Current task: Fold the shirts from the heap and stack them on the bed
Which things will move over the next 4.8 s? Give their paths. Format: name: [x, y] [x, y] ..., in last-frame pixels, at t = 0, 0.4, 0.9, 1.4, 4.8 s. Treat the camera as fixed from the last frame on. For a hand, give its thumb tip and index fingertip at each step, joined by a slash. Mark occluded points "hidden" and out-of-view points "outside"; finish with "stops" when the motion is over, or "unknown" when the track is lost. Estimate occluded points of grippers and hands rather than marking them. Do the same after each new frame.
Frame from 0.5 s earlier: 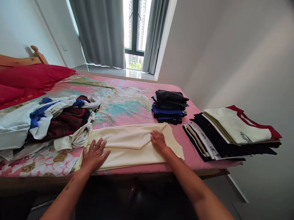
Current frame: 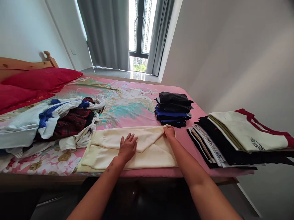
cream long-sleeved shirt: [134, 148] [137, 150] [139, 150] [141, 152] [166, 143]
left hand: [134, 144]/[136, 138] [137, 144]/[135, 138] [83, 149]/[88, 145] [81, 167]/[84, 155] [172, 140]/[168, 133]
right hand: [164, 127]/[165, 128] [158, 128]/[158, 125] [141, 143]/[143, 136] [100, 150]/[100, 142] [179, 142]/[168, 135]

